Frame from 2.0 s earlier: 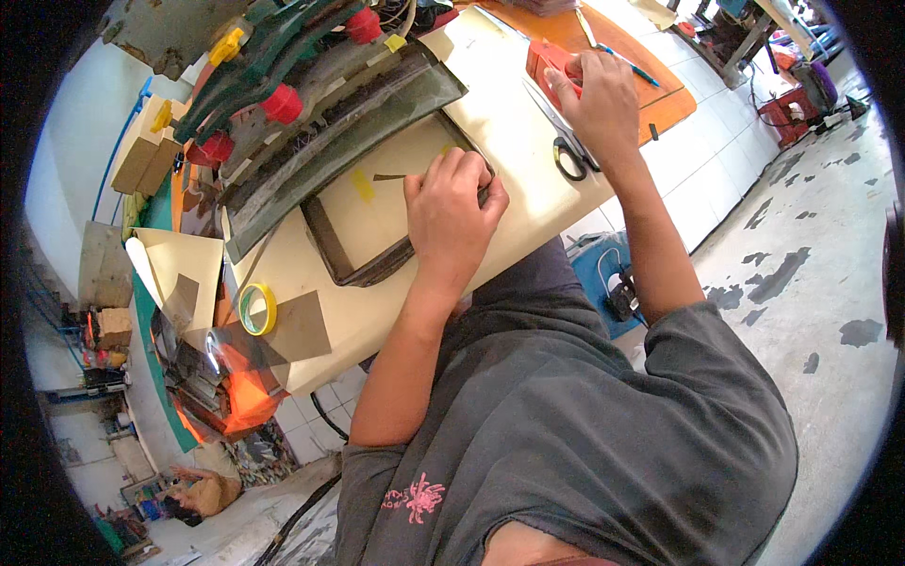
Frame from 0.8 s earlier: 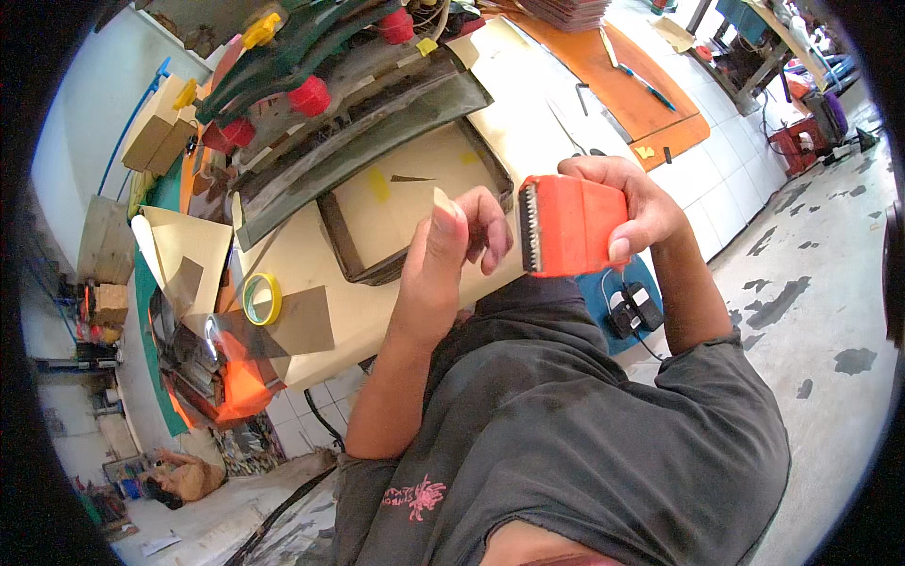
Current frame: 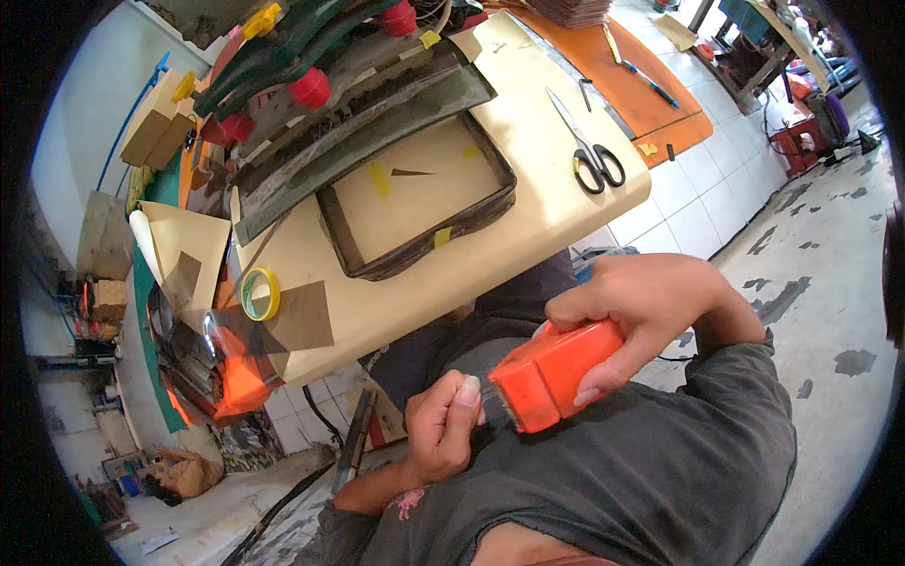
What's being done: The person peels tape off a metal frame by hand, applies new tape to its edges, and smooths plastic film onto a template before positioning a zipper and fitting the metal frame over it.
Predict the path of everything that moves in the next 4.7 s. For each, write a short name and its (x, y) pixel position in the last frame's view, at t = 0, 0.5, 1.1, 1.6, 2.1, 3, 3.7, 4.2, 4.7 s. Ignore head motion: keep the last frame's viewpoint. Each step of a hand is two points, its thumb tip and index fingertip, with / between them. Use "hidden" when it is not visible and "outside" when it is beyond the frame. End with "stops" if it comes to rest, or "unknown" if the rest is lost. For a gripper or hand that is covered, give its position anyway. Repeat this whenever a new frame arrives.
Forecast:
red tape dispenser: (557, 372) (526, 313) (586, 200) (606, 72) (618, 80) stops
piece of clear tape: (493, 406) (472, 370) (447, 326) (436, 261) (485, 269) (547, 206) (528, 201) (519, 201) (512, 200)
left hand: (468, 385)/(471, 410) (488, 335)/(474, 359) (437, 354)/(457, 350) (442, 309)/(450, 271) (486, 298)/(492, 279) (487, 187)/(492, 170) (495, 212)/(503, 176) (508, 204)/(501, 176) (497, 199)/(500, 174)
right hand: (588, 405)/(596, 339) (538, 350)/(551, 296) (594, 218)/(615, 202) (610, 85)/(624, 71) (517, 231)/(495, 221) (542, 198)/(545, 193) (525, 190)/(526, 186) (514, 190)/(515, 184) (510, 191)/(508, 180)

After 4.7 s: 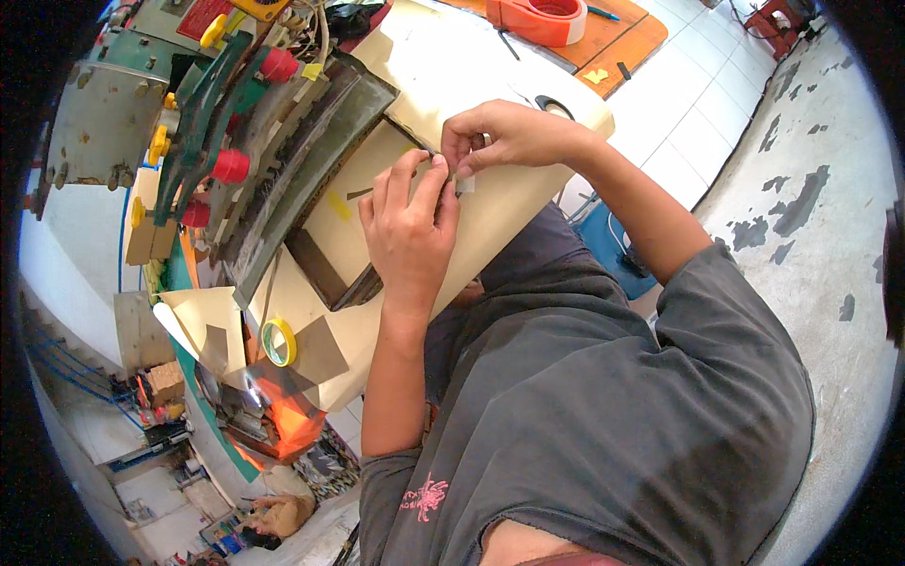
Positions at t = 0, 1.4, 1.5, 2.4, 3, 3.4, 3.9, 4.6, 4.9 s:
left hand: (448, 187)/(441, 162) (450, 191)/(439, 163) (450, 191)/(439, 163) (450, 191)/(442, 163) (451, 194)/(443, 166) (447, 195)/(442, 165) (451, 203)/(445, 164) (457, 209)/(443, 173) (458, 206)/(445, 179)
right hand: (459, 175)/(455, 164) (465, 178)/(463, 151) (464, 176)/(463, 149) (487, 187)/(456, 163) (495, 221)/(470, 188) (495, 216)/(463, 169) (487, 230)/(469, 172) (480, 228)/(466, 166) (483, 211)/(458, 151)

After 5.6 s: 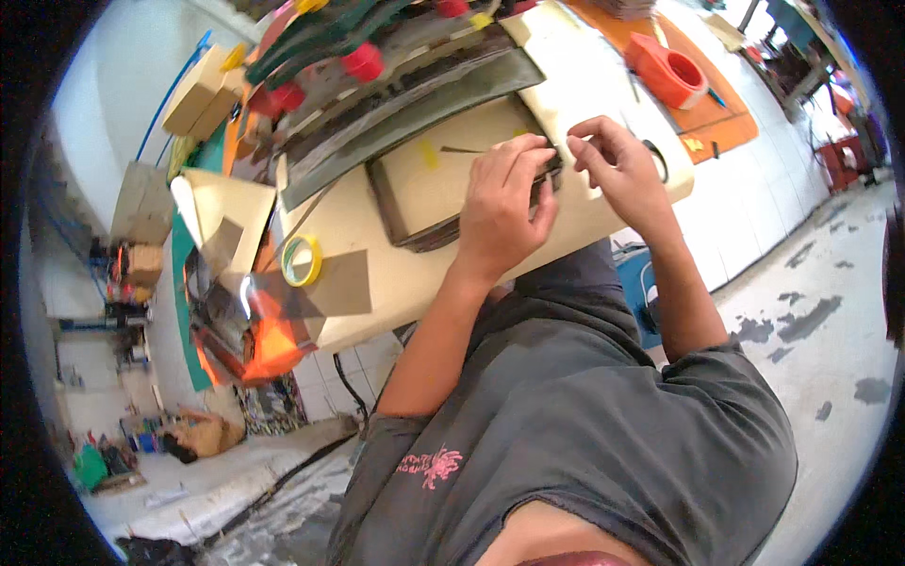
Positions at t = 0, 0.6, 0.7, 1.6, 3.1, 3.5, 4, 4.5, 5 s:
rectangular metal frame: (461, 170) (463, 172) (463, 172) (460, 172) (476, 189) (481, 193) (477, 196) (486, 196) (488, 201)
left hand: (548, 182)/(550, 160) (344, 258)/(355, 251) (349, 245)/(368, 254) (383, 235)/(391, 256) (426, 290)/(383, 239) (412, 307)/(383, 259) (369, 215)/(363, 211) (404, 177)/(395, 183) (401, 212)/(394, 213)
right hand: (575, 145)/(574, 141) (557, 149)/(553, 133) (559, 147)/(553, 131) (555, 151)/(558, 141) (572, 152)/(565, 148) (567, 134)/(560, 135) (573, 138)/(587, 133) (560, 188)/(576, 225) (554, 179)/(566, 204)

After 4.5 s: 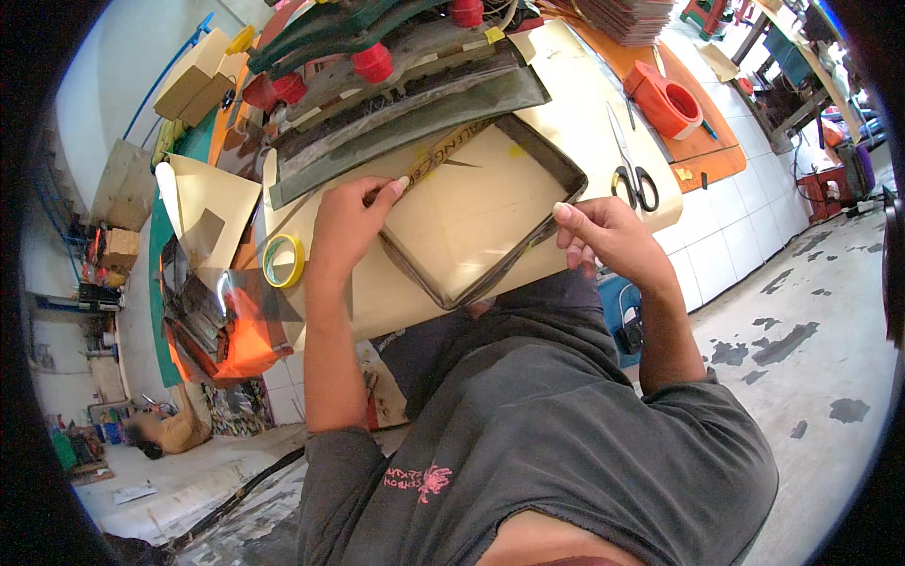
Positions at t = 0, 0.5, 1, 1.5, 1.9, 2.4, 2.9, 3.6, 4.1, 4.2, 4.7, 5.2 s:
rectangular metal frame: (478, 209) (479, 214) (495, 212) (495, 212) (493, 214) (498, 233) (469, 246) (446, 232) (454, 220) (458, 219) (479, 208) (493, 203)
left hand: (399, 183)/(388, 188) (391, 218)/(384, 218) (424, 260)/(417, 261) (424, 241)/(410, 247) (433, 209)/(416, 199) (432, 246)/(423, 240) (410, 271)/(403, 262) (395, 258)/(387, 253) (405, 246)/(395, 248) (407, 246)/(395, 249) (404, 252)/(384, 252) (468, 273)/(467, 251)
right hand: (555, 208)/(566, 245) (550, 198)/(558, 224) (556, 160)/(569, 184) (546, 186)/(568, 193) (552, 190)/(567, 193) (555, 184)/(566, 190) (582, 171)/(577, 179) (459, 350)/(453, 309) (443, 317)/(444, 293) (447, 303)/(449, 289) (506, 289)/(505, 282) (528, 285)/(531, 280)

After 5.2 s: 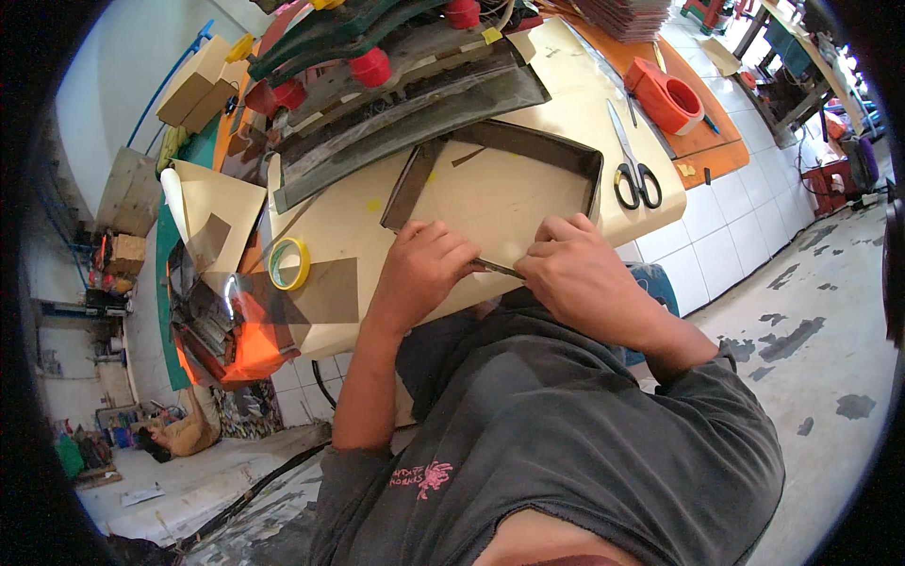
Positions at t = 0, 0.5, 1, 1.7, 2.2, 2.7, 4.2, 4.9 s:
rectangular metal frame: (495, 202) (479, 246) (445, 279) (432, 260) (376, 265) (186, 252) (231, 184) (236, 183)
left hand: (471, 273)/(470, 251) (469, 323)/(469, 315) (428, 362)/(434, 351) (419, 351)/(425, 342) (382, 359)/(383, 348) (212, 307)/(202, 308) (235, 210)/(228, 203) (239, 215)/(229, 207)
right hand: (531, 284)/(534, 278) (528, 334)/(529, 325) (513, 173)/(497, 156) (529, 207)/(510, 195) (550, 187)/(541, 184) (549, 188)/(544, 188) (548, 193)/(541, 188) (509, 339)/(465, 290)

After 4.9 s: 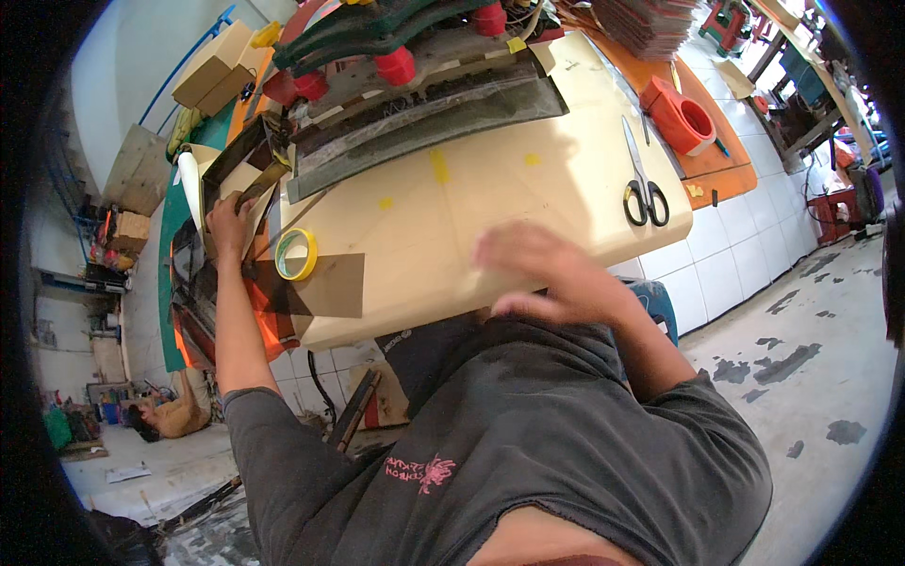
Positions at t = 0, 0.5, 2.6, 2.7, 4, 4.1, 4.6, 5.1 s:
tinted plastic film sheet: hidden hidden (192, 258) (191, 259) (139, 288) (137, 275) (283, 314) (437, 251)
left hand: (248, 202)/(239, 193) (252, 205)/(241, 195) (177, 288)/(175, 293) (179, 283)/(178, 290) (107, 284)/(100, 274) (97, 285)/(88, 270) (147, 381)/(123, 322) (333, 241)/(338, 209)
right hand: (512, 346)/(471, 294) (535, 255)/(523, 229) (555, 220)/(552, 225) (554, 220)/(552, 225) (551, 221)/(549, 226) (553, 221)/(550, 226) (517, 246)/(508, 225) (529, 237)/(525, 234)

